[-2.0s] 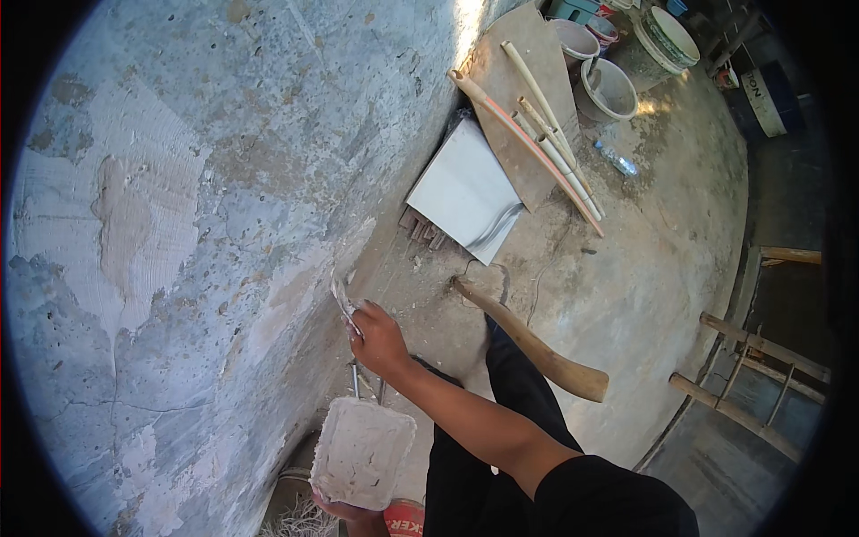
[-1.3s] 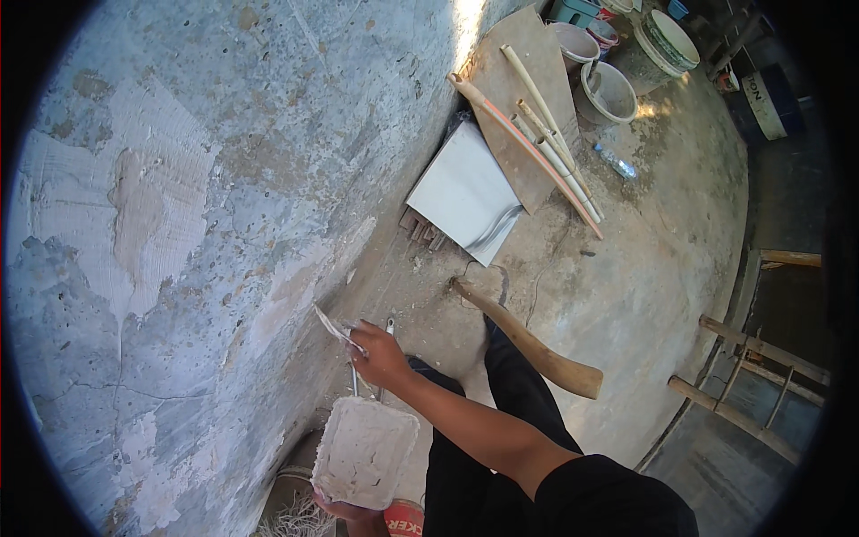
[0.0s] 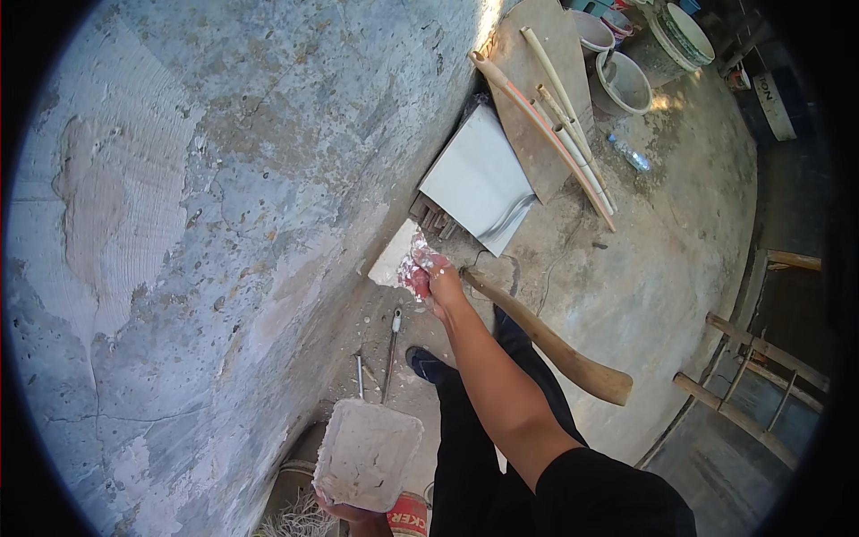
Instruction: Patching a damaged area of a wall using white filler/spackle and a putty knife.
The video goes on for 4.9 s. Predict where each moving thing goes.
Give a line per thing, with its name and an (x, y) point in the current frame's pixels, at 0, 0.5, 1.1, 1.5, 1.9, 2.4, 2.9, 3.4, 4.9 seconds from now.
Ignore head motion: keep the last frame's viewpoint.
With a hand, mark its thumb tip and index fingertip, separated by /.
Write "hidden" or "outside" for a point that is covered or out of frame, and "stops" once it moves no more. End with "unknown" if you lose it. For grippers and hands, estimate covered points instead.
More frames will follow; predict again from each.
red-handled putty knife: (408, 262) (415, 315) (657, 395) hidden hidden hidden outside (484, 439) (400, 236)
rectangular plastic tub of white filler: (368, 454) (368, 454) outside outside outside outside outside (358, 478) (363, 438)
left hand: (315, 488)/(331, 444) (312, 494)/(328, 445) outside/(324, 527) outside unknown
right hand: (416, 254)/(411, 253) (423, 303)/(417, 303) (686, 391)/(666, 380) unknown

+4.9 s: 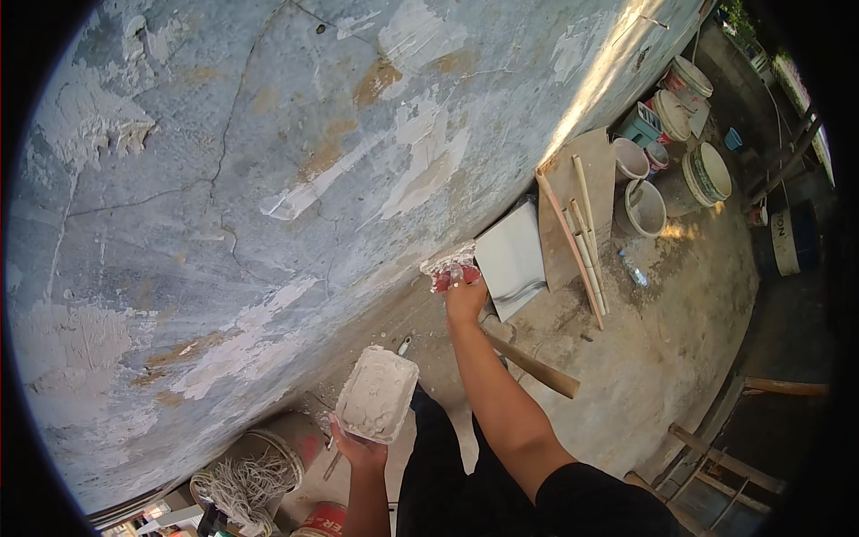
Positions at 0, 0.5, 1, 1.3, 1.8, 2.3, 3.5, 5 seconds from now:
red-handled putty knife: (452, 267) (469, 275) (454, 264) (453, 271) (471, 276) (403, 290) (424, 281) (415, 282)
rectangular plastic tub of white filler: (376, 395) (377, 396) (378, 397) (386, 394) (390, 396) (394, 399) (384, 405) (371, 408)
right hand: (457, 267)/(455, 267) (472, 277)/(472, 272) (462, 265)/(458, 263) (453, 275)/(450, 272) (476, 277)/(472, 274) (408, 293)/(419, 284) (432, 288)/(429, 283) (414, 280)/(414, 287)

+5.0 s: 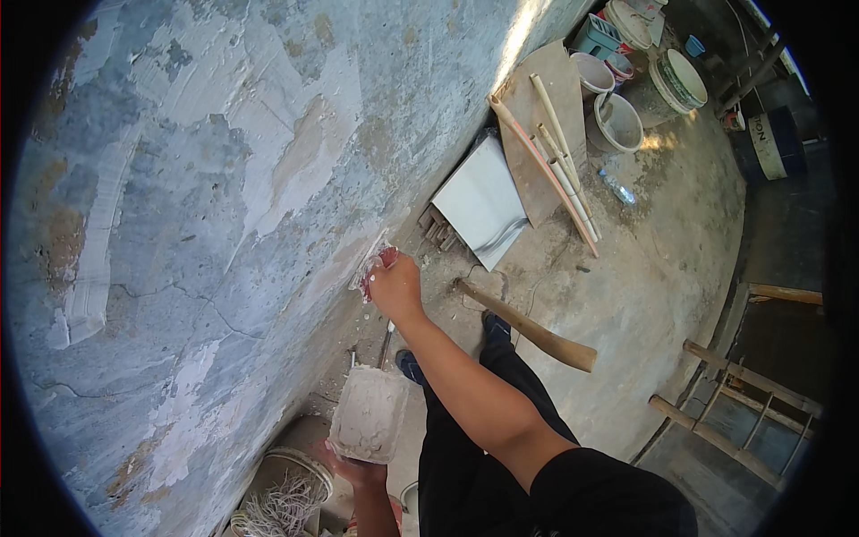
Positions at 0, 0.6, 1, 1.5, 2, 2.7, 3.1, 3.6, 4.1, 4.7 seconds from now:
red-handled putty knife: (374, 266) (373, 305) (354, 281) (418, 243) (343, 320) (442, 309) (417, 342) (449, 270) (415, 241) (413, 240)
rectangular plastic tub of white filler: (368, 415) (368, 413) (371, 414) (379, 415) (383, 418) (394, 353) (396, 339) (395, 349) (389, 358) (387, 364)
left hand: (325, 441)/(343, 411) (324, 435)/(344, 407) (328, 437)/(347, 408) (333, 438)/(353, 412) (342, 432)/(362, 407) (345, 389)/(361, 351) (357, 368)/(361, 336) (353, 378)/(367, 350) (346, 385)/(362, 358) (345, 392)/(360, 364)
right hand: (372, 263)/(376, 271) (375, 308)/(379, 305) (354, 294)/(359, 286) (414, 272)/(415, 258) (359, 344)/(359, 333) (455, 323)/(456, 311) (435, 353)/(430, 337) (457, 275)/(454, 268) (422, 248)/(423, 240) (417, 251)/(427, 238)

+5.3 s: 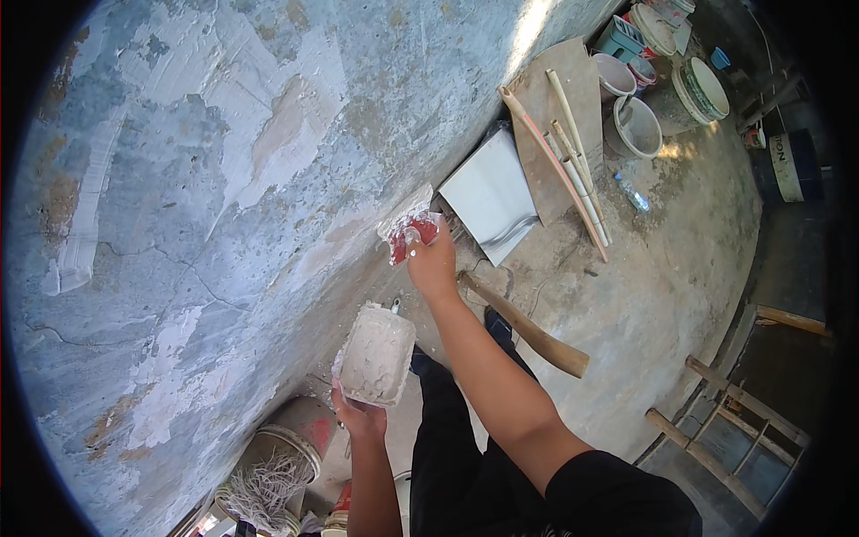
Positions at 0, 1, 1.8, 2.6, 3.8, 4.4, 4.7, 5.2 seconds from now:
red-handled putty knife: (408, 226) (441, 233) (407, 379) (525, 443) outside hidden hidden (733, 495)
rectangular plastic tub of white filler: hidden (377, 360) (382, 430) (441, 491) outside outside outside outside
right hand: (410, 236)/(422, 220) (441, 242)/(447, 224) (424, 403)/(420, 353) (552, 448)/(546, 428) outside unknown

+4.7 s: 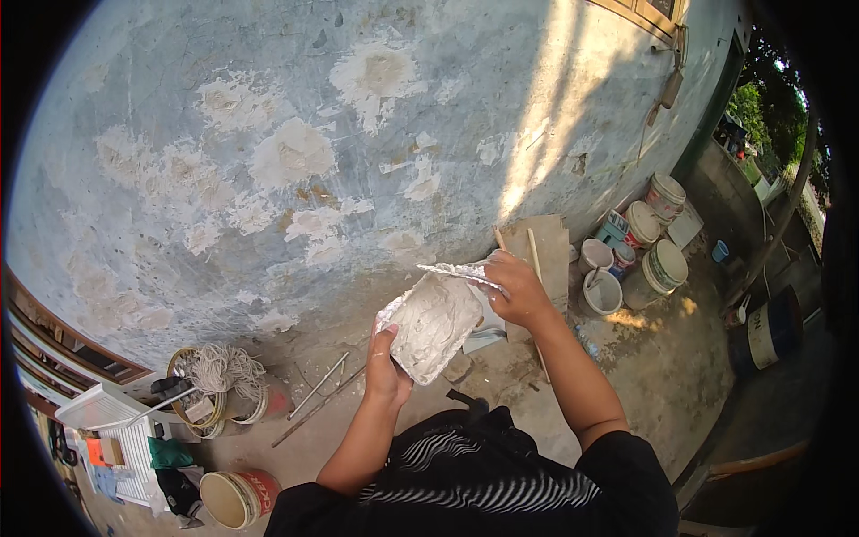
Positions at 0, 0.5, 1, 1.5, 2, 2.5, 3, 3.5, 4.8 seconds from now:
red-handled putty knife: (467, 273) (510, 265) (494, 250) (515, 194) (497, 203) (495, 185) (444, 221) (499, 183) (527, 150)
rectangular plastic tub of white filler: (431, 325) (465, 289) (460, 254) (465, 234) (452, 227) (446, 221) (442, 227) (466, 221) (510, 172)
left hand: (393, 326)/(401, 305) (432, 294)/(435, 270) (427, 254)/(444, 243) (426, 237)/(451, 227) (418, 231)/(439, 218) (415, 227)/(435, 214) (403, 226)/(429, 217) (426, 221)/(450, 211) (483, 168)/(491, 162)
right hand: (485, 285)/(475, 277) (527, 273)/(522, 268) (501, 257)/(501, 253) (521, 197)/(524, 196) (508, 203)/(511, 198) (502, 189)/(515, 172) (460, 230)/(466, 210) (507, 186)/(522, 170) (536, 155)/(537, 144)

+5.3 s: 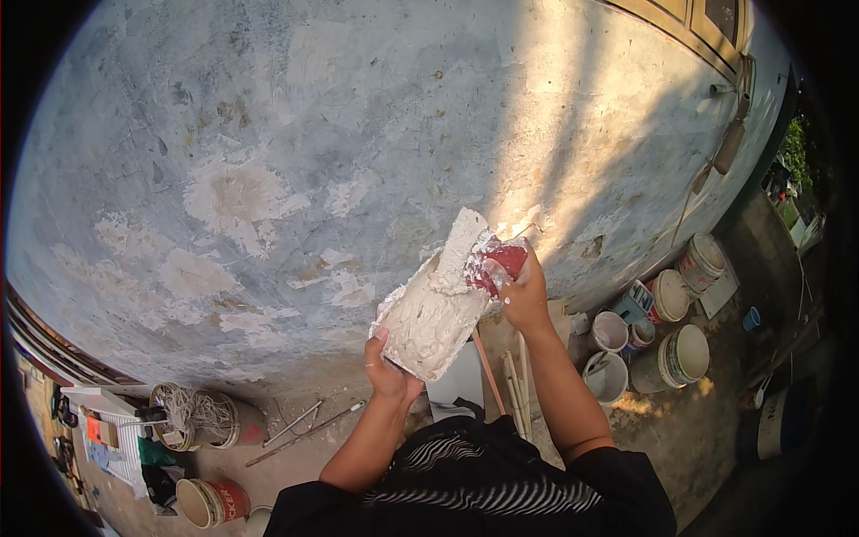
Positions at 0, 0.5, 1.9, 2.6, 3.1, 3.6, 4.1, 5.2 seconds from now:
red-handled putty knife: (479, 258) (456, 256) (438, 270) (430, 291) (431, 299) (447, 275) (414, 311) (441, 312)
rectangular plastic tub of white filler: (429, 315) (428, 326) (412, 327) (423, 342) (433, 343) (429, 335) (420, 332) (404, 311)
left hand: (379, 328)/(409, 296) (365, 324)/(405, 298) (347, 324)/(390, 297) (354, 324)/(402, 306) (364, 320)/(410, 302) (357, 323)/(407, 300) (359, 321)/(400, 295) (345, 330)/(379, 296)
right hand: (488, 262)/(496, 243) (475, 254)/(493, 221) (456, 275)/(468, 244) (453, 288)/(446, 253) (449, 296)/(448, 266) (464, 278)/(473, 235) (433, 312)/(436, 290) (446, 312)/(453, 294)

